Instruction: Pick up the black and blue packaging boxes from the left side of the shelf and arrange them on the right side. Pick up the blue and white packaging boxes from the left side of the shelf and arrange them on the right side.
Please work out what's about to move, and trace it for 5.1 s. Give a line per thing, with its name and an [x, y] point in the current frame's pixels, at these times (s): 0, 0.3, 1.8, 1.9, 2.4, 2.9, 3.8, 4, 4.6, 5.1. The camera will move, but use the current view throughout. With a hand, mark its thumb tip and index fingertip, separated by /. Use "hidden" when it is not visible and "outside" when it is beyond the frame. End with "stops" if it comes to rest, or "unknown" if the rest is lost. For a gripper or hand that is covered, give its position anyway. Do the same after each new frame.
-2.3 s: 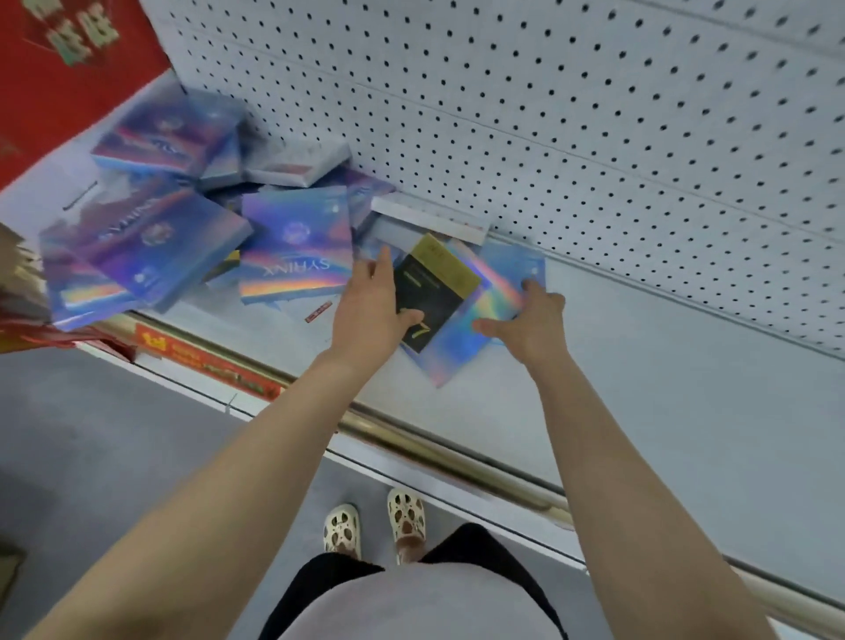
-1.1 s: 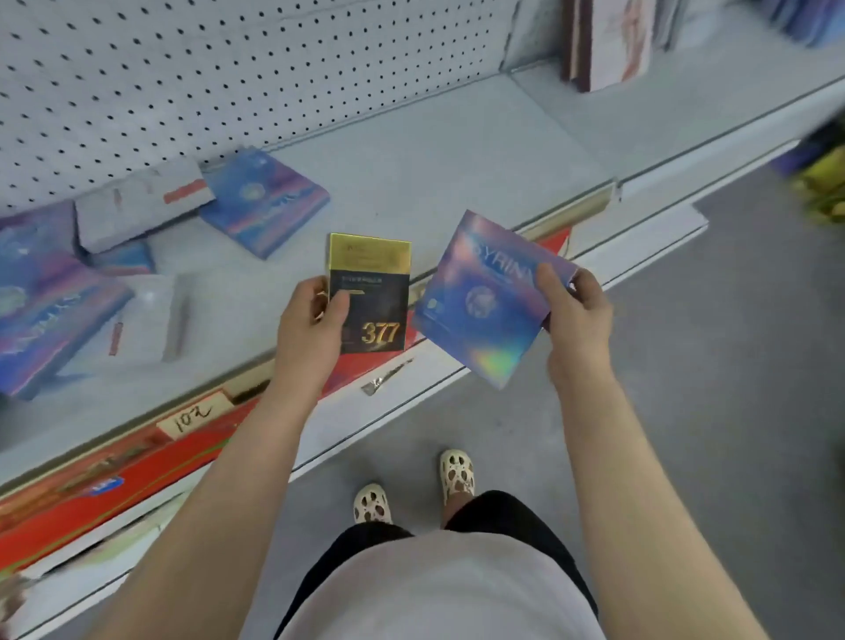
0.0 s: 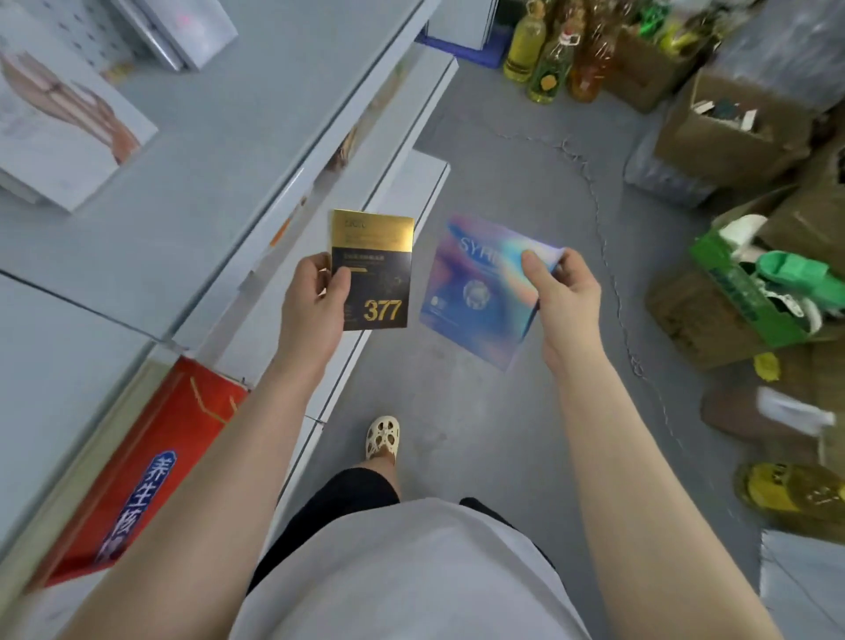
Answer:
black and gold 377 box: [371, 269] [418, 146] outside outside outside outside outside outside hidden hidden
blue holographic SYRINX box: [483, 292] [507, 193] outside outside outside outside outside outside outside hidden
left hand: [341, 267]/[338, 259] [396, 137]/[391, 136] outside outside outside outside outside outside [479, 138]/[469, 128] [475, 338]/[459, 334]
right hand: [524, 260]/[530, 265] [551, 148]/[554, 155] outside outside outside outside outside outside [439, 74]/[426, 86] [394, 254]/[377, 271]

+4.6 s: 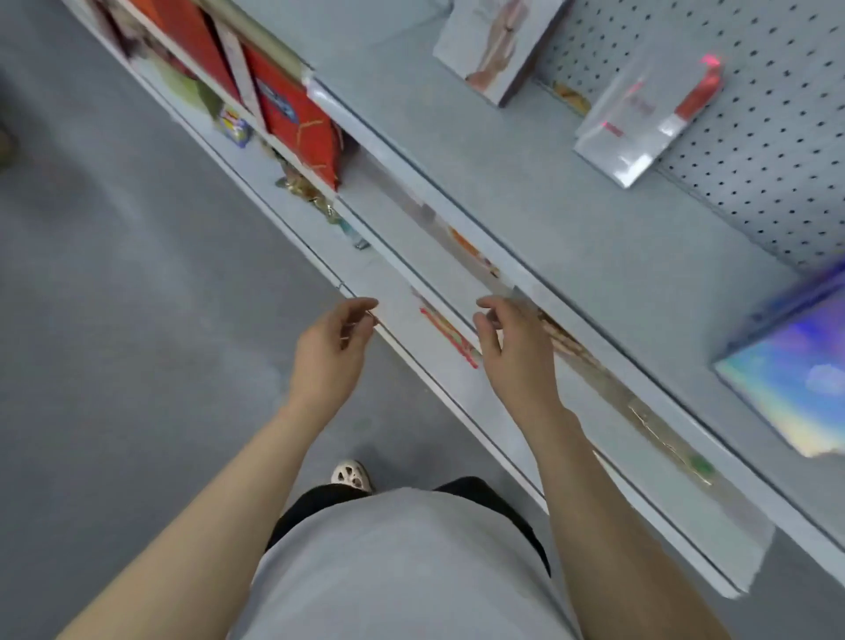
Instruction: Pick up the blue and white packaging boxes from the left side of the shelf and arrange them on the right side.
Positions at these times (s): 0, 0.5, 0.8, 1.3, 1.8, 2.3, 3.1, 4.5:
left hand: [366, 320]/[377, 306] [160, 208]/[167, 192] [103, 98]/[106, 82] outside outside outside outside outside
right hand: [481, 317]/[479, 306] [263, 171]/[268, 169] [195, 60]/[198, 64] outside outside outside outside outside

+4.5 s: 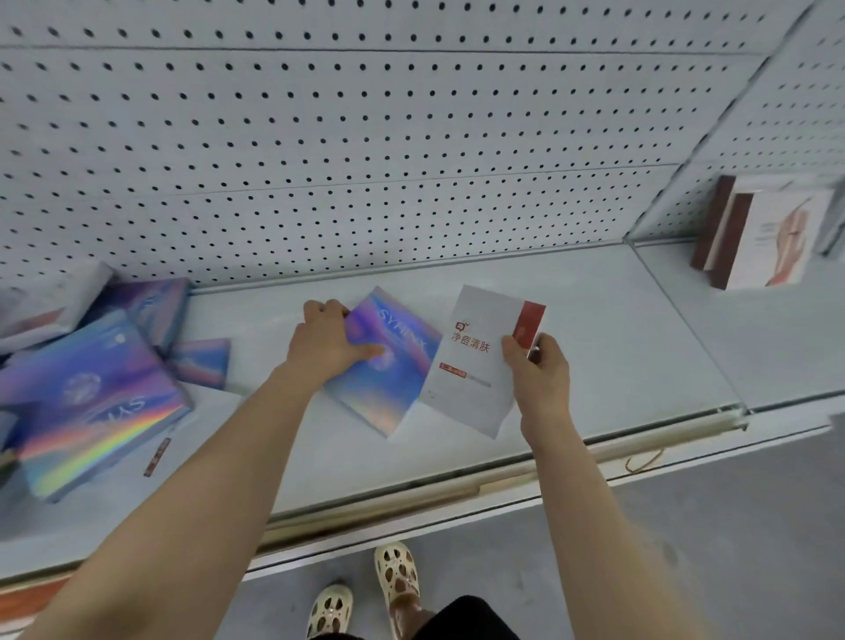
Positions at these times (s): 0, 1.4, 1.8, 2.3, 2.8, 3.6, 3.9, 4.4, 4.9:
blue holographic SYRINX box: [385, 359] outside outside outside outside outside outside outside outside
white box with red corner: [481, 359] outside outside outside outside outside outside outside outside
left hand: [382, 349]/[343, 318] outside outside outside outside outside outside outside outside
right hand: [507, 339]/[513, 351] outside outside outside outside outside outside outside outside

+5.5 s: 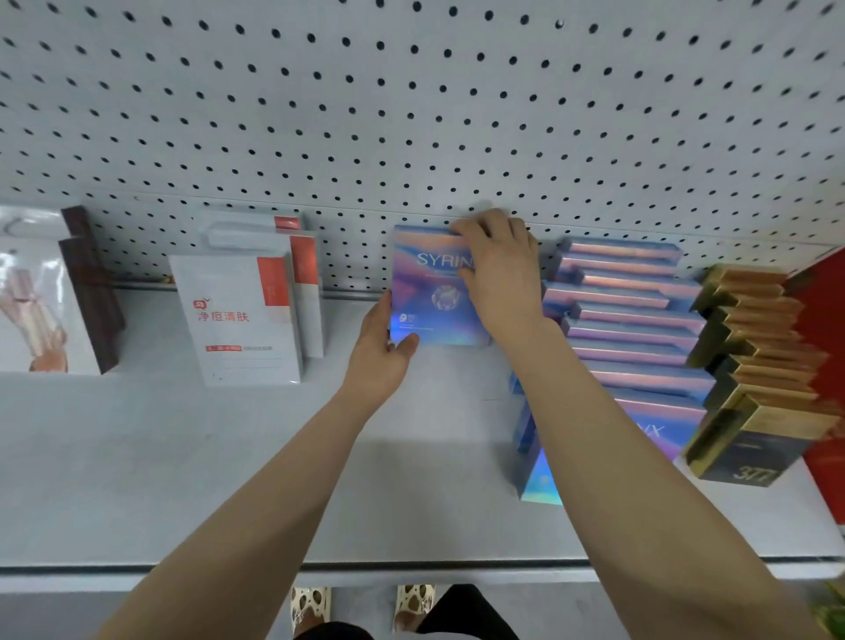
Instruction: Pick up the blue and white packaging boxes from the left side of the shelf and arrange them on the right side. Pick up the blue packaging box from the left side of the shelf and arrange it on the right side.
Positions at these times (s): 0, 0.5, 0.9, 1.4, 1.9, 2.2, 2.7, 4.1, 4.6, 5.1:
left hand: [414, 337]/[396, 288] [325, 369]/[335, 347] [8, 573]/[26, 540] outside outside outside outside outside outside outside
right hand: [475, 269]/[462, 226] [414, 310]/[416, 280] [162, 480]/[166, 453] outside outside outside outside outside outside outside

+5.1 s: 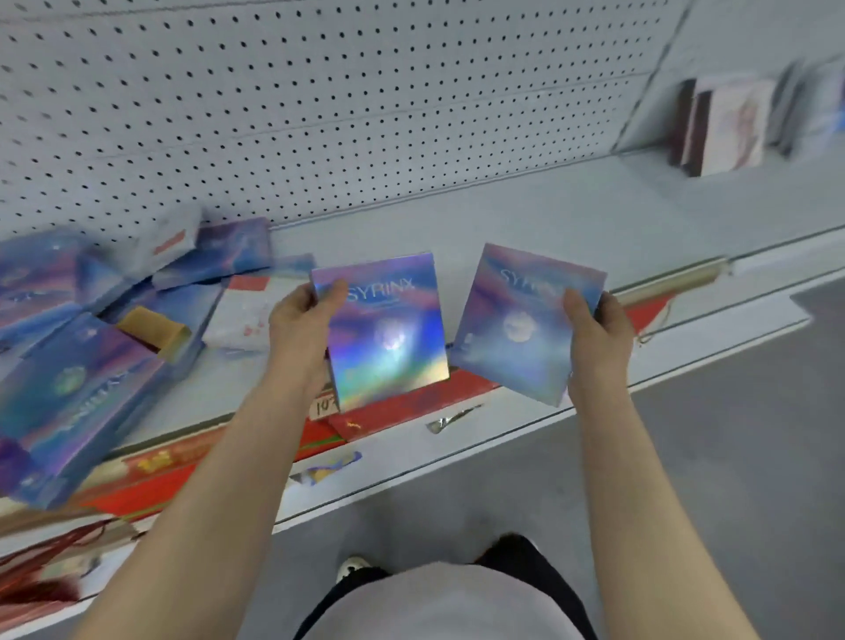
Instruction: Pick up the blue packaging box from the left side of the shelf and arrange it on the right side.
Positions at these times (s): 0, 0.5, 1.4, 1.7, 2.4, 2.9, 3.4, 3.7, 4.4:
blue holographic SYRINX box: [526, 323] [843, 354] outside outside outside outside outside stops
blue holographic SYRINX box: [383, 330] [672, 337] outside outside outside outside outside outside outside
left hand: [344, 287]/[346, 290] [670, 285]/[664, 293] outside outside outside outside outside outside outside
right hand: [569, 296]/[566, 300] outside outside outside outside outside outside outside outside

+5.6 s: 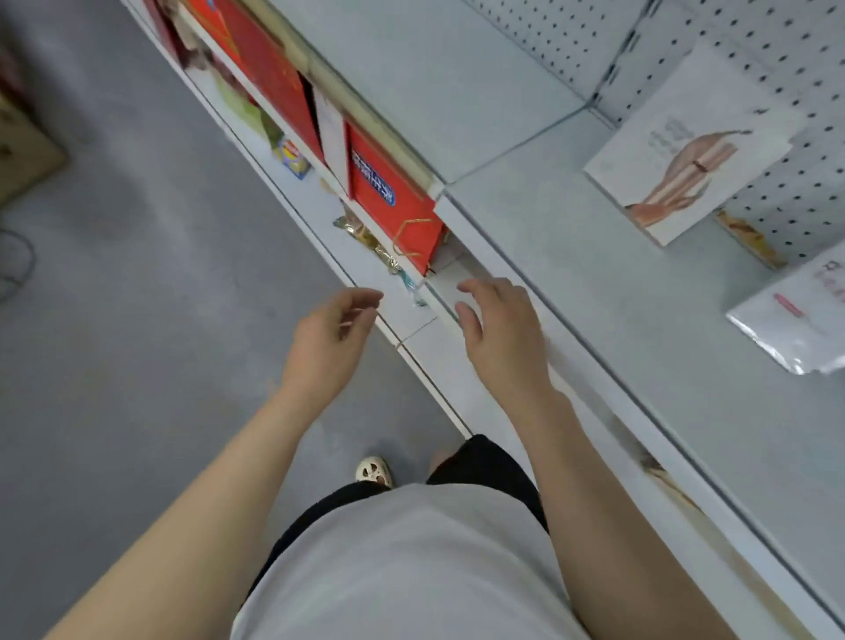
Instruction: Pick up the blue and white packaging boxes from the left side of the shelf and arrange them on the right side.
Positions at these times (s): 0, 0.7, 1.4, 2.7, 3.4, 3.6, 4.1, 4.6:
left hand: [370, 311]/[384, 299] [171, 79]/[179, 70] outside outside outside outside outside outside
right hand: [465, 305]/[464, 289] [255, 40]/[257, 36] outside outside outside outside outside outside

